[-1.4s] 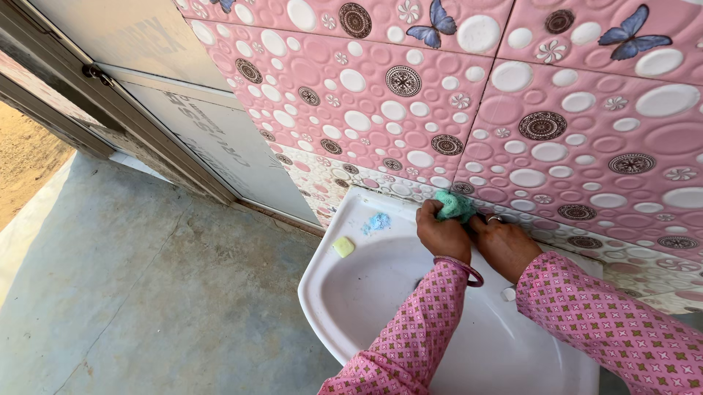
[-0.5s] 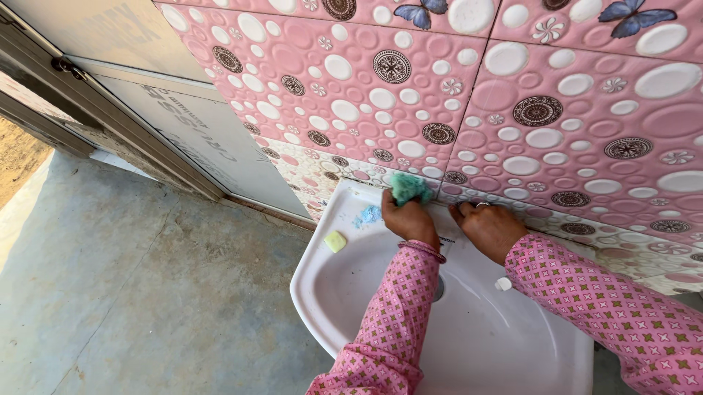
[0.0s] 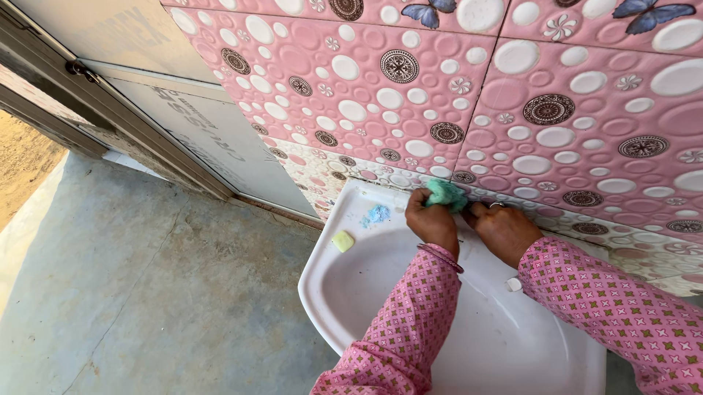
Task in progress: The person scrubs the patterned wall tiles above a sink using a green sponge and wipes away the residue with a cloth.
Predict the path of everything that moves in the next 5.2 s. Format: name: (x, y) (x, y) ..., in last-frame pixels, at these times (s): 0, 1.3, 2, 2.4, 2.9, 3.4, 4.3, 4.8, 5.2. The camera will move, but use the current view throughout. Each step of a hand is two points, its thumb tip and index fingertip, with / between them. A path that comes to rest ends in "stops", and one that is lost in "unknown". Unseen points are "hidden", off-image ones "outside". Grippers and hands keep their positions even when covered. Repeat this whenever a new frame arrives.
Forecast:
green scrubbing sponge: (446, 195) (455, 203) (449, 203) (449, 197) (377, 181) (432, 192) (408, 188) (377, 180) (360, 178)
left hand: (431, 205)/(429, 189) (434, 203)/(427, 189) (434, 208)/(427, 193) (438, 206)/(435, 192) (390, 194)/(383, 179) (430, 195)/(422, 181) (431, 206)/(404, 184) (380, 187)/(368, 179) (365, 186)/(354, 176)
right hand: (481, 226)/(468, 212) (482, 227)/(480, 223) (475, 229)/(472, 224) (477, 226)/(476, 219) (482, 229)/(466, 207) (475, 225)/(471, 219) (467, 226)/(464, 212) (471, 228)/(466, 212) (473, 228)/(464, 208)

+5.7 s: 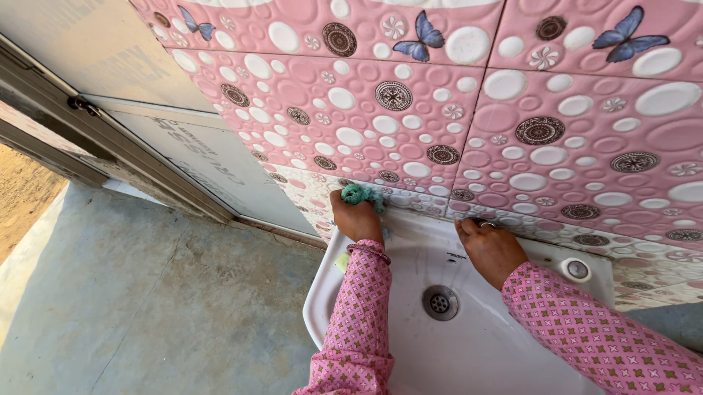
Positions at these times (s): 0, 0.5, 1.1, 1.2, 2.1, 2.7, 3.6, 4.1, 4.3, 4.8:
green scrubbing sponge: (359, 195) (374, 191) (361, 192) (397, 196) (407, 199) (347, 188) (374, 194) (422, 209) (410, 205) (364, 198)
left hand: (366, 199)/(357, 190) (374, 201)/(369, 193) (364, 198)/(358, 187) (393, 204)/(385, 187) (395, 205)/(387, 192) (346, 196)/(345, 184) (373, 202)/(371, 189) (419, 216)/(413, 197) (402, 214)/(395, 195) (379, 206)/(369, 190)

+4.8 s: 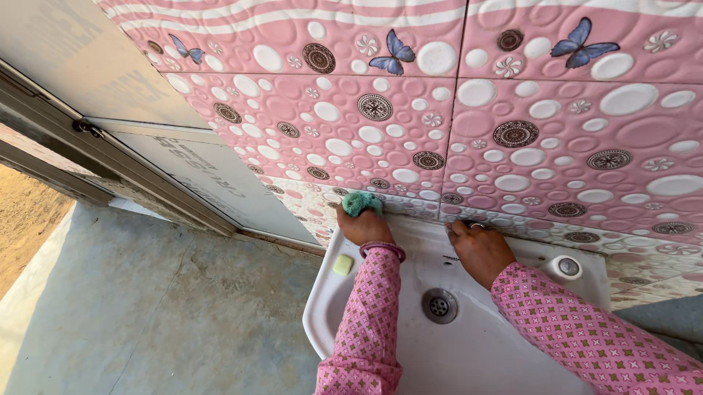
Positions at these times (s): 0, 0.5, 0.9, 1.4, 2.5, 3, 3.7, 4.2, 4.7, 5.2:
green scrubbing sponge: (360, 203) (391, 202) (416, 205) (434, 212) (424, 209) (445, 214) (402, 211) (401, 222) (379, 210) (357, 187)
left hand: (375, 211)/(365, 195) (400, 203)/(391, 196) (419, 204)/(414, 194) (426, 224)/(422, 208) (425, 227)/(432, 218) (438, 227)/(446, 224) (389, 213)/(402, 210) (388, 223)/(390, 225) (369, 217)/(371, 215) (366, 216)/(367, 212)
right hand: (461, 243)/(454, 230) (460, 241)/(452, 228) (462, 238)/(453, 224) (463, 242)/(455, 234) (466, 236)/(456, 223) (467, 238)/(464, 238) (466, 237)/(460, 225) (474, 254)/(470, 236) (480, 255)/(474, 228) (489, 252)/(481, 228)

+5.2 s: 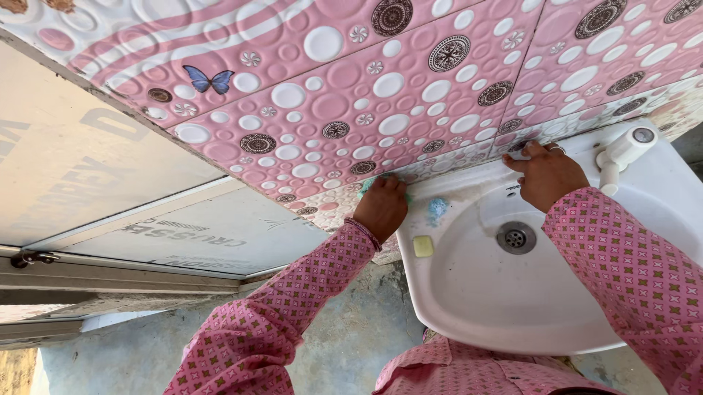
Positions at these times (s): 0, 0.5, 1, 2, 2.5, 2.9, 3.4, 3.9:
green scrubbing sponge: (376, 183) (486, 165) (511, 163) (486, 170) (506, 182) (528, 173) (529, 172) (534, 165)
left hand: (398, 205)/(396, 201) (487, 204)/(490, 155) (481, 198)/(493, 158) (452, 178)/(464, 150) (371, 165)/(385, 142) (445, 206)/(480, 179) (448, 212)/(484, 181) (456, 212)/(480, 175)
right hand: (526, 180)/(506, 163) (471, 211)/(496, 169) (509, 173)/(516, 164) (492, 177)/(502, 166) (503, 186)/(513, 181) (528, 180)/(534, 173) (522, 181)/(530, 176) (530, 173)/(537, 167)

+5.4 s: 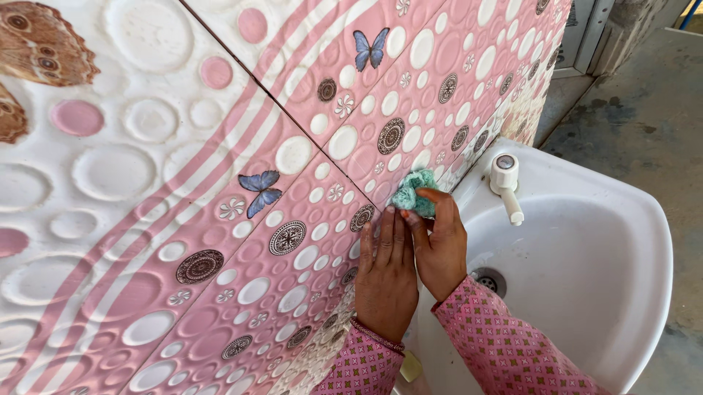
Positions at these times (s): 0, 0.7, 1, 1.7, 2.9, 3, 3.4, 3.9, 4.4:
green scrubbing sponge: (415, 193) (392, 212) (435, 140) (413, 176) (434, 158) (403, 211) (412, 181) (392, 160) (425, 138)
left hand: (409, 259)/(403, 217) (380, 281)/(383, 235) (382, 291)/(384, 243) (386, 296)/(393, 270) (390, 316)/(406, 296) (392, 315)/(404, 295) (411, 313)/(418, 288) (436, 303)/(439, 284) (433, 308)/(435, 289)
right hand: (409, 214)/(424, 189) (397, 223)/(400, 215) (425, 163)/(446, 125) (422, 194)/(422, 177) (439, 171)/(447, 147) (413, 213)/(417, 192) (419, 190)/(423, 168) (403, 170)/(402, 147) (422, 147)/(436, 129)

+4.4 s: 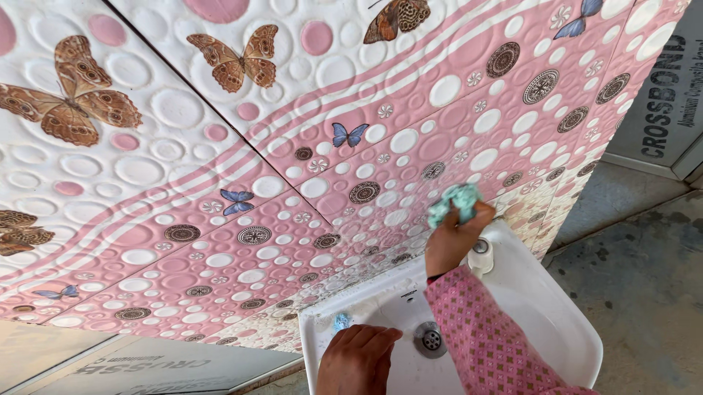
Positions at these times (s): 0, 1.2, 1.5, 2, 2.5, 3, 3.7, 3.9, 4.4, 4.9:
green scrubbing sponge: (455, 204) (436, 198) (496, 187) (530, 187) (499, 198) (421, 251) (398, 230) (427, 238) (447, 214) (473, 184)
left hand: (387, 349)/(396, 334) (392, 340)/(400, 325) (390, 337)/(399, 324) (388, 345)/(398, 332) (414, 322)/(423, 303) (431, 275)/(418, 237) (394, 250)/(394, 228) (444, 250)/(443, 237) (449, 237)/(451, 222) (484, 210)/(485, 194)
right hand: (450, 211)/(466, 201) (442, 208)/(454, 196) (497, 190)/(510, 185) (534, 189)/(548, 187) (499, 200)/(515, 194) (426, 255)/(416, 244) (461, 256)/(452, 246) (483, 241)/(474, 227) (476, 229)/(463, 217) (498, 211)/(477, 217)

